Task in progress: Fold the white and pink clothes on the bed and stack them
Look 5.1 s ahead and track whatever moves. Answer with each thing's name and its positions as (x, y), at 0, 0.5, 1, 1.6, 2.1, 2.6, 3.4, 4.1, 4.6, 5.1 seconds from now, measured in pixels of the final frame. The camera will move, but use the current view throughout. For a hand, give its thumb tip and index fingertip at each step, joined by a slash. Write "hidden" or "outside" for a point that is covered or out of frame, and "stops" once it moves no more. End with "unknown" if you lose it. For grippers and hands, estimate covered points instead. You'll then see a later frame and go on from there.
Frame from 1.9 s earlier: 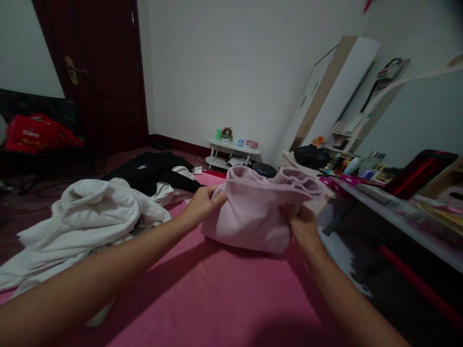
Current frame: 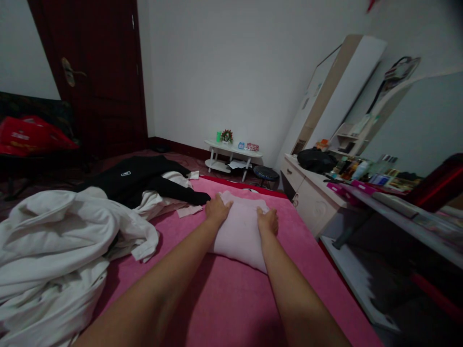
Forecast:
pink sweatshirt with green logo: (242, 229) (271, 169) (260, 200) (247, 236) (245, 238) (246, 231) (247, 229) (280, 179) (266, 198) (264, 231)
left hand: (231, 202)/(218, 195) (250, 173)/(240, 145) unknown
right hand: (260, 208)/(272, 211) (289, 180)/(302, 170) (295, 230)/(290, 229) (257, 215)/(249, 210) (249, 211)/(252, 203) (266, 227)/(277, 226) (255, 220)/(269, 215) (300, 174)/(314, 168) (281, 188)/(291, 181) (284, 206)/(276, 191)

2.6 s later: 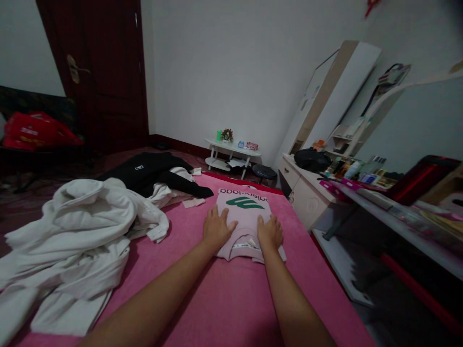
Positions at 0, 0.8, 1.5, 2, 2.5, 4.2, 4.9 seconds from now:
pink sweatshirt with green logo: (245, 220) (245, 218) (275, 174) (263, 192) (260, 218) (266, 189) (269, 193)
left hand: (235, 221)/(227, 208) (232, 234)/(237, 220) (226, 216)/(225, 205) (228, 215)/(226, 205) unknown
right hand: (262, 216)/(272, 216) (253, 210)/(265, 206) (292, 170)/(305, 165) (276, 182)/(286, 177) (277, 196)/(271, 184) (276, 205)/(269, 191) (256, 210)/(264, 200)

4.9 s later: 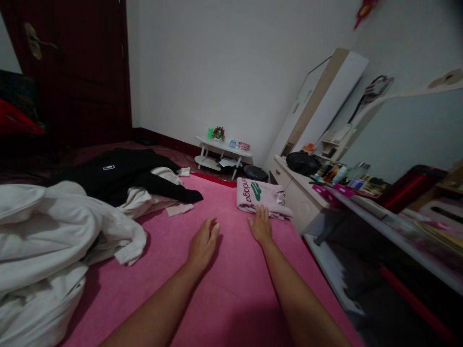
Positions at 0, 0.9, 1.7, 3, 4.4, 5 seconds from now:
left hand: (217, 225)/(217, 219) (220, 237)/(223, 236) (221, 238)/(225, 237) (220, 239)/(225, 239) stops
right hand: (250, 217)/(258, 206) (250, 231)/(254, 223) stops

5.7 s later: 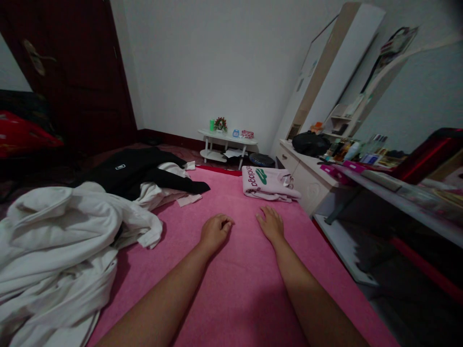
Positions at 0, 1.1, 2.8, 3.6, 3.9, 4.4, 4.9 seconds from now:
white long-sleeved top: (64, 246) (64, 246) (224, 236) (225, 242) (242, 237) (249, 241) (226, 237)
left hand: (229, 224)/(234, 224) (178, 231)/(189, 222) (201, 215)/(203, 208) (205, 217)/(202, 203) (217, 223)/(220, 223) (223, 253)/(222, 250) unknown
right hand: (258, 214)/(261, 208) (251, 219)/(248, 212) (313, 190)/(305, 181) (242, 226)/(247, 219) (283, 194)/(284, 190) (302, 188)/(293, 187) (289, 208)/(292, 203)

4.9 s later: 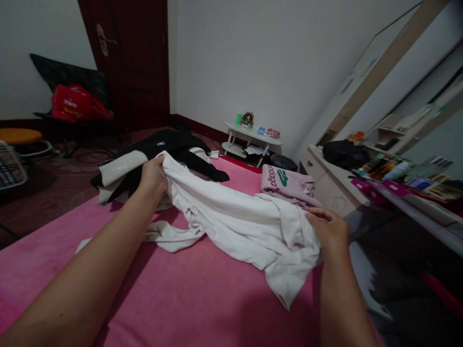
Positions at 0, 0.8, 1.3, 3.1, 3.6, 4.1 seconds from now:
white long-sleeved top: (242, 224) (250, 227) (249, 222) (265, 227) (268, 232) (257, 238)

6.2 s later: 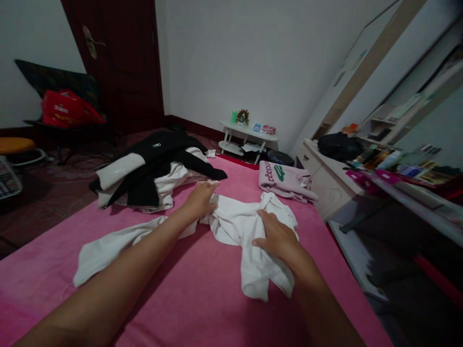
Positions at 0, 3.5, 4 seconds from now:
white long-sleeved top: (242, 227) hidden (231, 267)

